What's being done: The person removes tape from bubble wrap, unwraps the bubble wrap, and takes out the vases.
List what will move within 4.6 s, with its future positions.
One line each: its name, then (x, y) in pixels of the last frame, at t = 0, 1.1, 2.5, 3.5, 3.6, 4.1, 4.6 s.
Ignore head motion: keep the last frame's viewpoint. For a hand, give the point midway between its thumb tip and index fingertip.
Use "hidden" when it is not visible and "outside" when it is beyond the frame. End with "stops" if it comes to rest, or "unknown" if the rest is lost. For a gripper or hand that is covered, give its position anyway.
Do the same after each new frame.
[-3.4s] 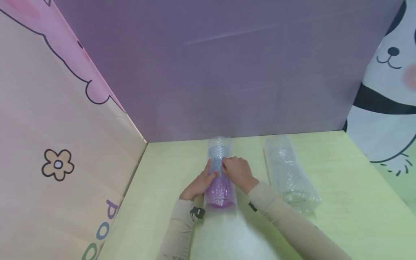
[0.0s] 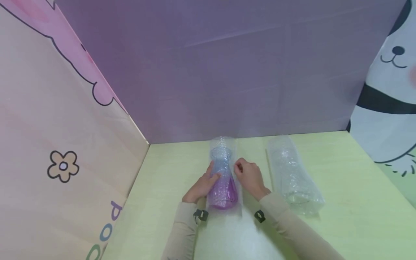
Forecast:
right hand: (236, 166) (242, 167) (251, 165) (239, 168) (239, 169) (241, 170) (245, 172)

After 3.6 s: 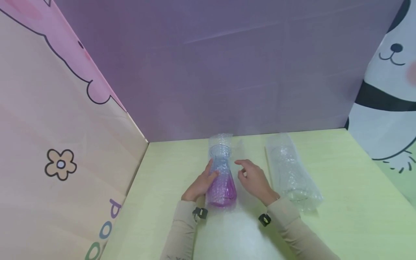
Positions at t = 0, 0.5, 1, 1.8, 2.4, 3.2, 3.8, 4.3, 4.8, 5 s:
right hand: (238, 166) (240, 168) (243, 170) (246, 173) (244, 180) (244, 188) stops

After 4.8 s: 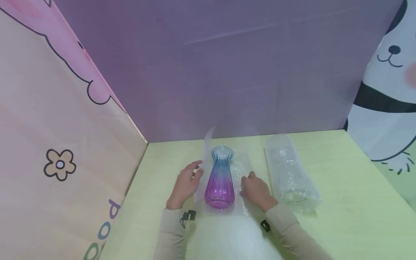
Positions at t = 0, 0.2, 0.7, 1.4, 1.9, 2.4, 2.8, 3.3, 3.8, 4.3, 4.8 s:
clear bubble wrap sheet: (223, 177) (222, 177) (220, 177) (217, 177) (216, 178) (215, 179) stops
left hand: (203, 164) (200, 164) (190, 167) (182, 170) (180, 174) (177, 175) (175, 175) (180, 178) stops

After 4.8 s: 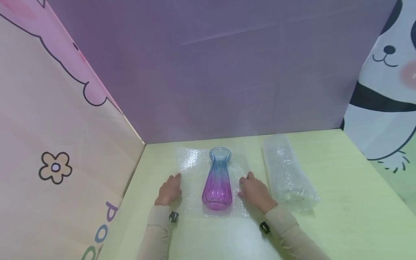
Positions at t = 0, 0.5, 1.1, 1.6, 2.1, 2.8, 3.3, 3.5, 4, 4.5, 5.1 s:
left hand: (180, 181) (183, 179) (190, 180) (202, 175) (212, 170) (215, 170) (216, 172) (216, 172) (216, 173) (217, 173) (219, 176)

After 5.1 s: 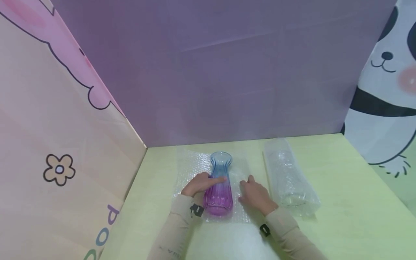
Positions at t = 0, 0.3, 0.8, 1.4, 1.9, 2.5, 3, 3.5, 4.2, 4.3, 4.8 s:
blue and purple glass vase: (220, 184) (220, 184) (220, 184) (220, 184) (216, 183) (214, 180) (213, 180) (212, 178) (211, 174) (211, 173) (210, 169)
left hand: (220, 180) (219, 180) (220, 181) (219, 181) (217, 180) (215, 177) (213, 176) (212, 175) (210, 169) (210, 168) (208, 165)

